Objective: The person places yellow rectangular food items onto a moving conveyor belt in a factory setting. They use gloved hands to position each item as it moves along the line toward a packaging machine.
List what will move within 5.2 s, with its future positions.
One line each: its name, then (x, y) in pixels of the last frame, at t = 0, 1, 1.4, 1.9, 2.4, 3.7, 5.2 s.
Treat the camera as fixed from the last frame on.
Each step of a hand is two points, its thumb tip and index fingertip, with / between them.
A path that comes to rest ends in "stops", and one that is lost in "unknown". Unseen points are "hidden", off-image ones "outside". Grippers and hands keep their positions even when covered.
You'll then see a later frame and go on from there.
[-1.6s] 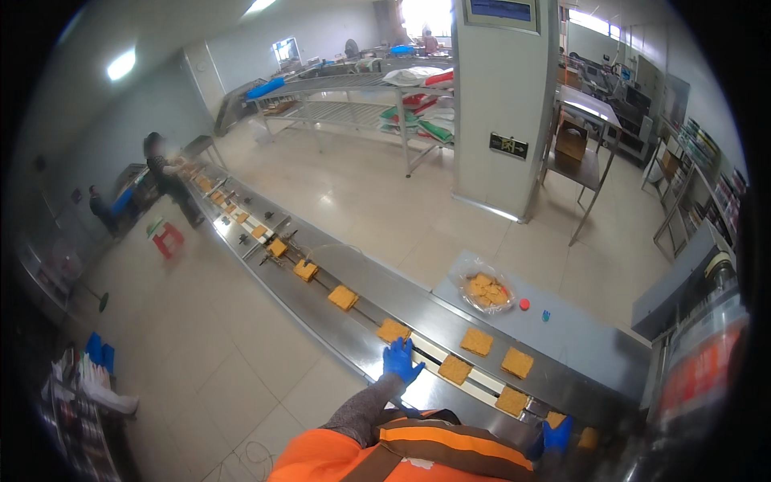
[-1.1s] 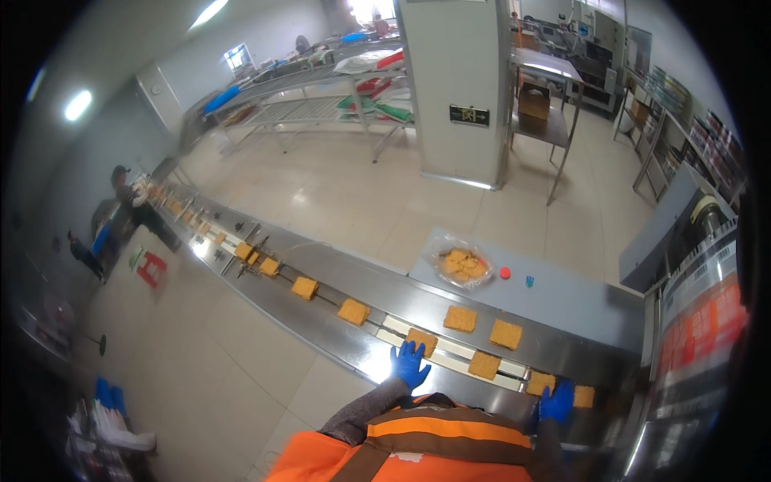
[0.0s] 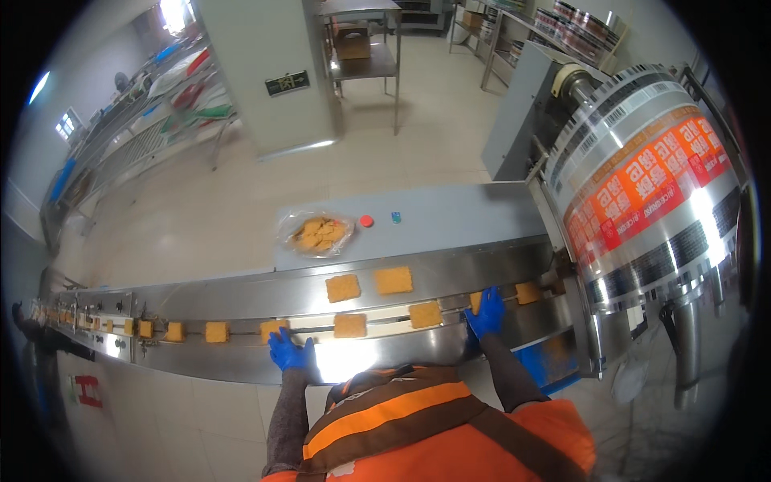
yellow rectangular cracker stack: (343, 288) (343, 288) (343, 288) (343, 288) (343, 288) (343, 288) (339, 353)
yellow rectangular cracker stack: (394, 281) (394, 281) (394, 281) (394, 281) (394, 281) (394, 281) (348, 343)
left hand: (312, 343)/(284, 329) (322, 342)/(307, 333) (303, 341)/(289, 332) (331, 344)/(316, 331) (313, 339)/(289, 328) (337, 320)/(321, 301) (331, 337)/(345, 336)
right hand: (465, 312)/(485, 289) (445, 317)/(463, 296) (463, 311)/(481, 286) (448, 316)/(468, 292) (465, 316)/(479, 292) (457, 314)/(479, 283) (354, 357)/(345, 319)

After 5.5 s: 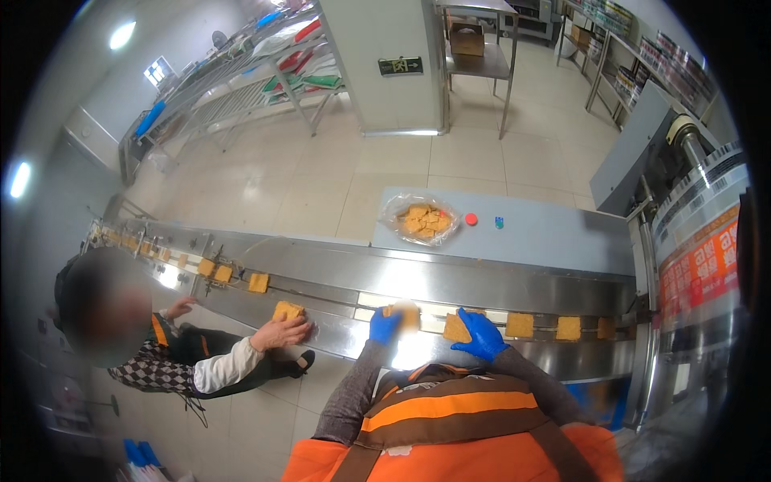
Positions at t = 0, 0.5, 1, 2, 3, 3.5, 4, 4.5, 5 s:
yellow rectangular cracker stack: (404, 316) (442, 320) (442, 320) hidden hidden hidden hidden hidden hidden
yellow rectangular cracker stack: (458, 328) (479, 334) (487, 332) hidden hidden hidden hidden hidden hidden
yellow rectangular cracker stack: hidden (303, 320) (303, 320) (496, 339) (449, 363) (438, 361) (469, 335) (482, 356) (487, 295)
left hand: (404, 317)/(400, 310) (374, 311)/(359, 296) (343, 326)/(332, 310) (484, 348)/(463, 337) (440, 364)/(420, 338) (439, 362)/(421, 336) (471, 348)/(449, 318) (347, 307)/(343, 307) (376, 307)/(374, 303)
right hand: (453, 348)/(463, 309) (471, 350)/(486, 316) (479, 354)/(496, 320) (516, 360)/(530, 337) (552, 331)/(572, 313) (533, 329)/(558, 310) (470, 341)/(469, 333) (490, 355)/(488, 350) (494, 299)/(499, 286)

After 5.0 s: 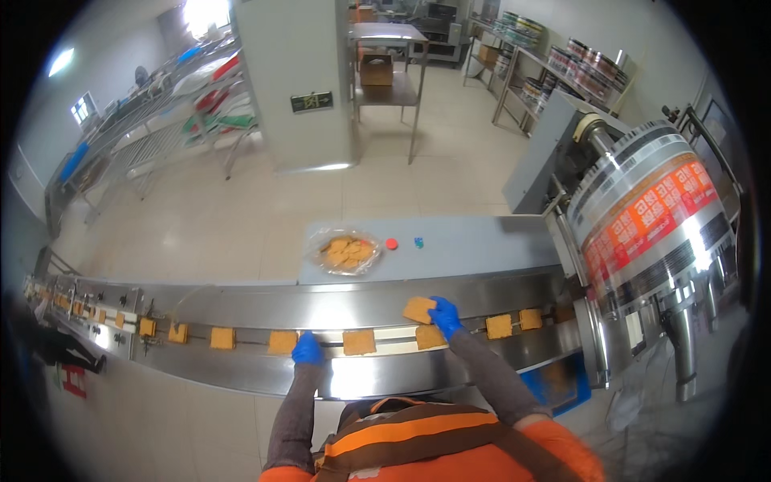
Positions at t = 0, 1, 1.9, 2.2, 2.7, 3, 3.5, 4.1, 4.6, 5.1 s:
yellow rectangular cracker stack: (420, 310) (418, 304) (400, 338) (393, 347) hidden hidden hidden hidden hidden hidden
yellow rectangular cracker stack: hidden hidden (317, 340) (335, 332) (363, 319) (382, 305) stops
left hand: (317, 343)/(314, 340) (331, 356)/(316, 348) (334, 346)/(320, 346) (366, 352)/(349, 342) (346, 324)/(343, 318) (364, 315)/(350, 304) (274, 388)/(257, 389) (336, 386)/(302, 372) (342, 335)/(318, 320) (355, 354)/(329, 342)
right hand: (427, 312)/(429, 299) (475, 349)/(475, 336) (411, 347)/(409, 322) (395, 359)/(389, 335) (446, 356)/(449, 337) (473, 335)/(492, 317) (459, 339)/(480, 314) (481, 349)/(501, 327) (425, 350)/(428, 326) (455, 335)/(476, 312)

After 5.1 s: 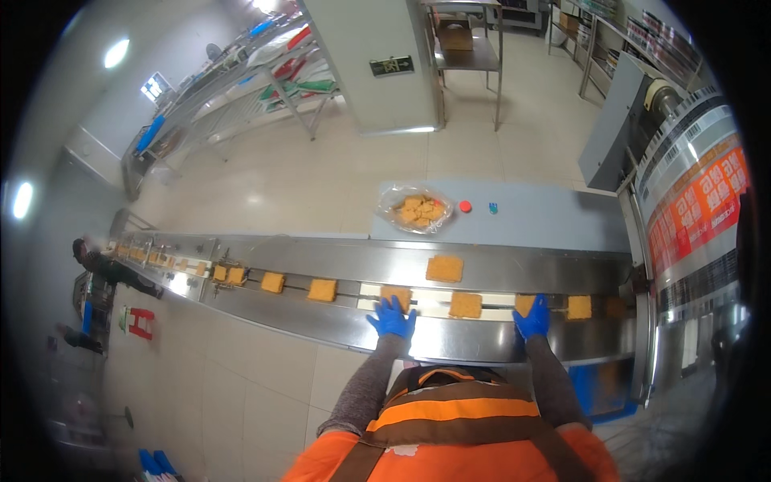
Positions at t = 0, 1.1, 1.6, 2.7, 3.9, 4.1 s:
left hand: (414, 313)/(392, 297) (379, 334)/(355, 322) (385, 336)/(361, 323) (385, 339)/(362, 324) (429, 324)/(412, 298) (430, 328)/(401, 306)
right hand: (518, 313)/(544, 293) (543, 313)/(564, 292) (521, 310)/(548, 290) (538, 314)/(559, 292) (524, 311)/(550, 292) (539, 314)/(564, 297)

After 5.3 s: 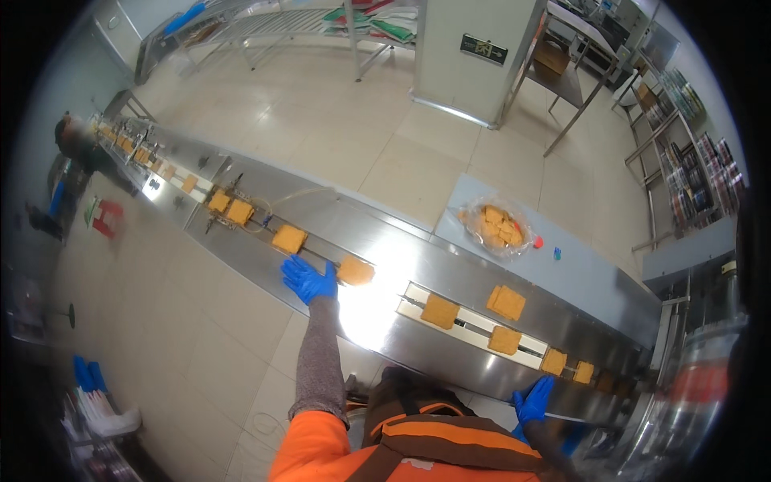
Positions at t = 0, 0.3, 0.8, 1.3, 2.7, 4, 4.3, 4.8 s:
left hand: (330, 264)/(292, 257) (367, 281)/(329, 270) (413, 325)/(387, 297) (439, 372)/(425, 323) (438, 373)/(430, 325) (581, 285)/(590, 224) (571, 281)/(580, 222) unknown
right hand: (515, 397)/(546, 377) (510, 393)/(542, 373) (518, 386)/(543, 368) (560, 366)/(582, 362) (554, 370)/(572, 362) (532, 347)/(556, 343) (548, 351)/(568, 346) (534, 347)/(555, 343)

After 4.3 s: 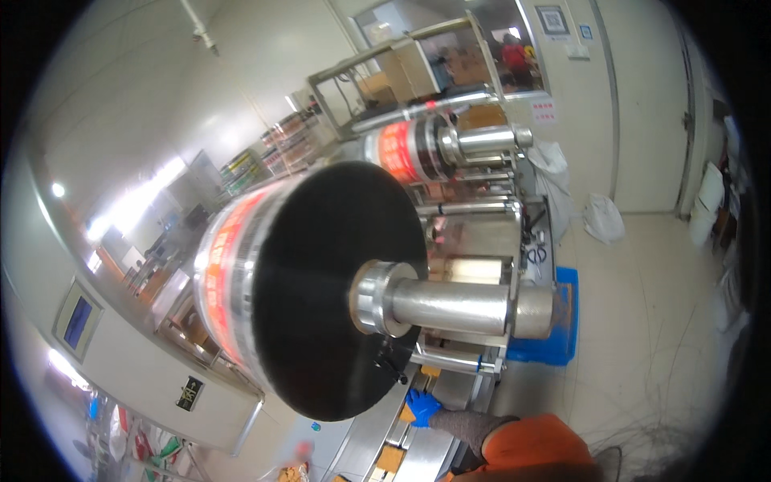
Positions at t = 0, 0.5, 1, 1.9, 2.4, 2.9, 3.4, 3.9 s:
right hand: (411, 419)/(406, 396) (402, 439)/(401, 414) (403, 441)/(400, 422) (441, 370)/(437, 354) (434, 388)/(427, 369) (424, 418)/(416, 391) (426, 415)/(412, 389) (420, 411)/(408, 385)

